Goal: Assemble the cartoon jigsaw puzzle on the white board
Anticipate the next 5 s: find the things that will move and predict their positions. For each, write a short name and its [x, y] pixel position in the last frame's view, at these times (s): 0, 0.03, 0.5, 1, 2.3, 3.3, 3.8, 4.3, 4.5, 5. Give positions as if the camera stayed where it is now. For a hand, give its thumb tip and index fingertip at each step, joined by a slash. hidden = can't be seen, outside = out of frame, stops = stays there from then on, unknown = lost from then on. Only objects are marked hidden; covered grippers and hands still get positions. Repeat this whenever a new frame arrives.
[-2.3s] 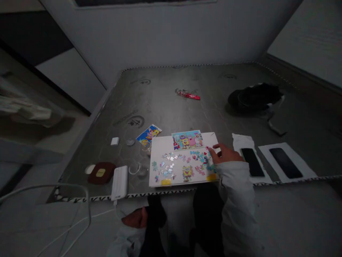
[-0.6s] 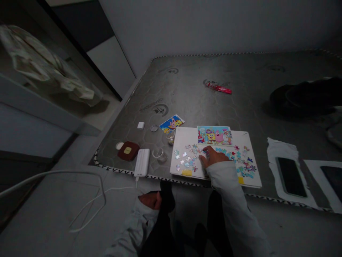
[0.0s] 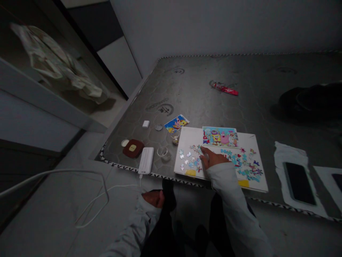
small pink jigsaw piece: hidden hidden [202, 149] [203, 151] [202, 156] [202, 159] stops
right hand: [202, 156]/[203, 148] [202, 156]/[203, 148] [204, 154]/[204, 149] [204, 153]/[205, 151] [203, 157]/[203, 155] [203, 160]/[202, 158] stops

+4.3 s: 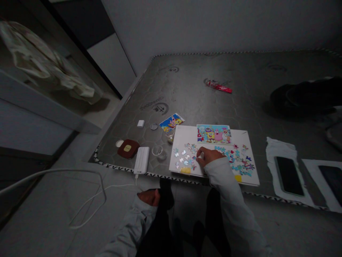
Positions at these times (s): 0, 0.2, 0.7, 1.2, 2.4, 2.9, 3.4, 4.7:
small pink jigsaw piece: [198, 157] [198, 157] [198, 157] [199, 157] [189, 157] [188, 157] [186, 156] [216, 170]
right hand: [199, 159]/[199, 156] [199, 158]/[199, 156] [199, 158]/[199, 156] [200, 158]/[199, 155] [191, 157]/[193, 155] [189, 158]/[191, 155] [189, 156]/[188, 154] [215, 171]/[216, 170]

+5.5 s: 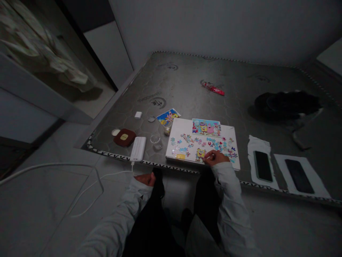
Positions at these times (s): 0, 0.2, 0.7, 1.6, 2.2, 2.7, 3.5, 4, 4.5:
right hand: [204, 159]/[206, 158] [204, 159]/[206, 158] [202, 159]/[208, 154] [202, 163]/[204, 152] [201, 163]/[203, 152] [200, 160]/[204, 151] [211, 152]/[209, 150] [213, 152]/[211, 151] [210, 153]/[209, 152]

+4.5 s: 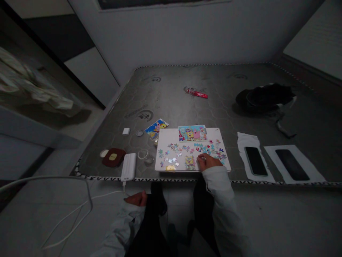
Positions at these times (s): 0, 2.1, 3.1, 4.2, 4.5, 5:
small purple jigsaw piece: hidden [175, 162] [163, 165] [189, 155] stops
right hand: [199, 159]/[199, 158] [175, 166]/[174, 161] [163, 168]/[163, 163] [191, 155]/[191, 155] [190, 154]/[190, 154] [188, 154]/[188, 153]

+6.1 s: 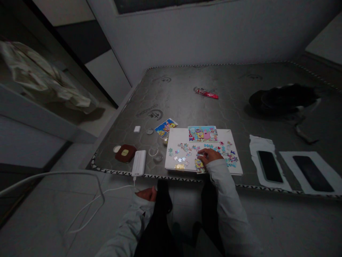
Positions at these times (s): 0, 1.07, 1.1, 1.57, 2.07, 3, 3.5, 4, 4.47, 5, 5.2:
right hand: [199, 157]/[198, 154] [200, 165]/[198, 157] [200, 165]/[198, 157] [199, 164]/[198, 155] [201, 160]/[199, 158] [219, 155]/[218, 153] [232, 159]/[238, 161] [231, 149]/[231, 151] [199, 152]/[199, 154] [200, 152]/[200, 153] [199, 157]/[201, 154]

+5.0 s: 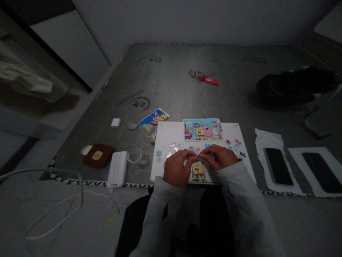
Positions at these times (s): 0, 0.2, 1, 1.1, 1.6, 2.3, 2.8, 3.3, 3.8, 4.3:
left hand: [193, 157]/[195, 156] [190, 156]/[192, 157] [190, 156]/[191, 157] [190, 157]/[192, 156] [180, 152]/[182, 152] [160, 155]/[161, 154] [181, 165]/[179, 160] [177, 167]/[186, 159] [188, 166]/[192, 160] [192, 167]/[195, 161]
right hand: [201, 155]/[200, 156] [199, 161]/[201, 157] [198, 167]/[200, 162] [198, 167]/[199, 162] [198, 168]/[199, 164] [210, 162]/[213, 163] [196, 190]/[200, 190] [194, 193]/[199, 188] [232, 170]/[231, 164] [212, 169]/[206, 151]

